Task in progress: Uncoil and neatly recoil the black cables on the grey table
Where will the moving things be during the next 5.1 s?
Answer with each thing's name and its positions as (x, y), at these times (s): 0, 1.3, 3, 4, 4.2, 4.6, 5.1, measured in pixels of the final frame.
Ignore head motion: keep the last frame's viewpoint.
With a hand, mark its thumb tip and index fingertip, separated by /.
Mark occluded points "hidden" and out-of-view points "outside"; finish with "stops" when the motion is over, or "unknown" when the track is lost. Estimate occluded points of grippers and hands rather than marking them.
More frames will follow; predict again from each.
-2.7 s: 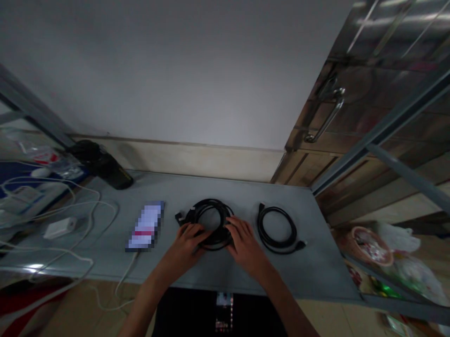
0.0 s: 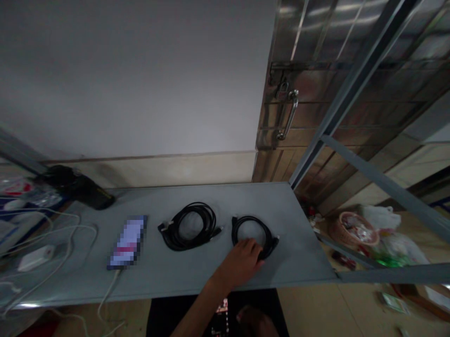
black cable: (253, 236) (222, 256) (220, 273) (222, 274) (218, 276) (191, 235) (191, 228)
left hand: (263, 263)/(263, 253) (135, 274)/(150, 267) (171, 272)/(180, 254) (202, 279)/(217, 268) (192, 271)/(215, 272) (180, 235)/(182, 230) (173, 235)/(167, 223)
right hand: (242, 310)/(239, 319) (301, 271)/(291, 265) (263, 303)/(247, 291) (219, 334)/(211, 315) outside/(206, 325) (189, 269)/(190, 259) (182, 255)/(187, 242)

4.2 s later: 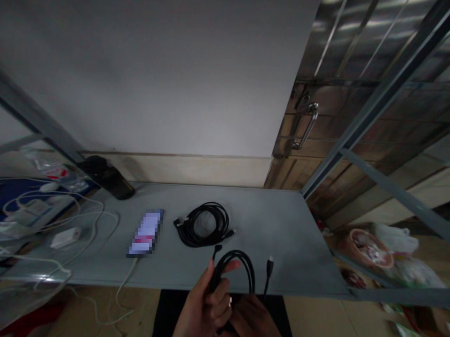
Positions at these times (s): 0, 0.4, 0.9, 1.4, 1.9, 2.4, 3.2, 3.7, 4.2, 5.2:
black cable: (235, 273) (208, 232) (205, 226) (213, 238) (243, 244) (268, 234) (270, 233) (270, 233) (269, 234) (260, 233)
black cable: (204, 225) (204, 225) (201, 226) (209, 238) (240, 246) (265, 238) (268, 238) (268, 238) (268, 237) (260, 236)
coiled black cable bundle: (204, 227) (204, 227) (201, 227) (209, 239) (240, 247) (265, 240) (268, 240) (268, 240) (268, 239) (260, 237)
left hand: (214, 264)/(233, 269) (200, 229)/(200, 225) (189, 230)/(183, 219) (202, 244)/(209, 231) (234, 270)/(231, 244) (185, 257)/(185, 244) (180, 255)/(180, 250) (179, 256)/(179, 251) (250, 262)/(252, 238) (263, 274)/(255, 240)
right hand: outside/(220, 320) (203, 264)/(205, 255) (195, 251)/(200, 239) (199, 268)/(204, 251) (238, 278)/(243, 263) (275, 265)/(286, 240) (296, 259)/(307, 250) (293, 260)/(283, 248) (293, 261)/(279, 249) (274, 237)/(279, 223)

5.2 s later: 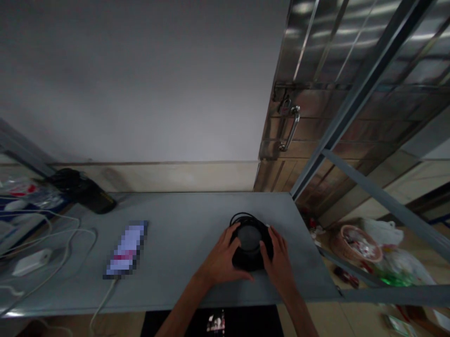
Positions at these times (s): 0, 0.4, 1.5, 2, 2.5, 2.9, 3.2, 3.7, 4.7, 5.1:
black cable: (250, 240) (250, 242) (250, 239) (250, 239) (250, 239) (250, 239) (250, 239) (250, 239) (262, 224) (271, 218)
black cable: (250, 243) (248, 244) (242, 238) stops
left hand: (252, 285)/(243, 249) (237, 245)/(232, 224) (171, 261)/(170, 247) (173, 261)/(174, 252) (173, 261)/(175, 254) stops
right hand: (262, 243)/(267, 228) (263, 247)/(267, 231) (288, 257)/(293, 244) (289, 257)/(293, 246) (289, 258)/(293, 247) (288, 257)/(293, 248) (288, 257)/(293, 248) (285, 261)/(290, 250) (248, 243)/(257, 236) (268, 217)/(272, 223)

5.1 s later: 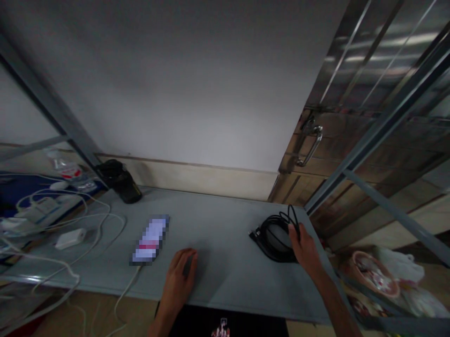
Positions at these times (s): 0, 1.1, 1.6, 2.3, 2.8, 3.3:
black cable: (292, 227) hidden (252, 291) (247, 296) (233, 277) (223, 265)
left hand: (196, 258)/(197, 252) (264, 270)/(266, 270) (165, 272)/(169, 264) (153, 270)/(155, 264) (206, 273)/(213, 261) (210, 257)/(222, 260)

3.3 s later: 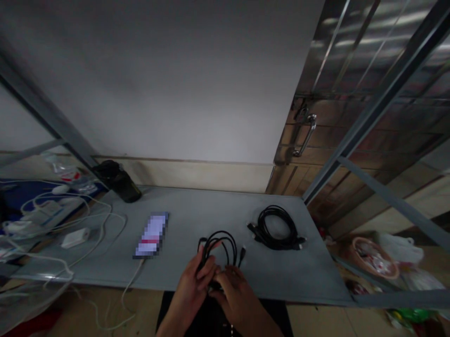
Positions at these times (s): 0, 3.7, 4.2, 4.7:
black cable: (220, 255) (216, 223) stops
black cable: (277, 227) hidden (254, 262) (255, 264)
left hand: (206, 247)/(219, 250) (240, 313)/(244, 307) outside/(256, 315) (251, 322)/(256, 313)

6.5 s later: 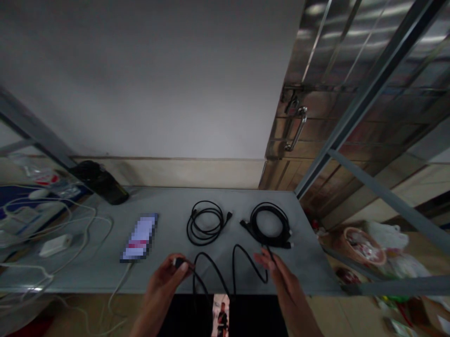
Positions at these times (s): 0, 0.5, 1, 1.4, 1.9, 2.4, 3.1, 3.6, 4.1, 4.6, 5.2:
black cable: (225, 273) (221, 266) (226, 272) (225, 266) (223, 267) (223, 269) (220, 262) (215, 259) (207, 220) stops
left hand: (186, 263)/(184, 261) (220, 265)/(214, 264) (236, 277)/(240, 262) (232, 265)/(223, 266) (214, 264)/(220, 264) (223, 264)/(218, 277) (209, 255)/(206, 276) (204, 264)/(204, 271) (203, 234)/(211, 235) (206, 240)/(208, 230) (206, 240)/(207, 231)
right hand: (271, 266)/(261, 252) (233, 267)/(222, 285) (236, 265)/(241, 285) (231, 262)/(241, 275) (229, 266)/(238, 275) (222, 276)/(232, 276) (231, 262)/(238, 276) (216, 272)/(228, 270) (215, 235)/(216, 230) (212, 240)/(212, 230) (265, 251)/(268, 238)

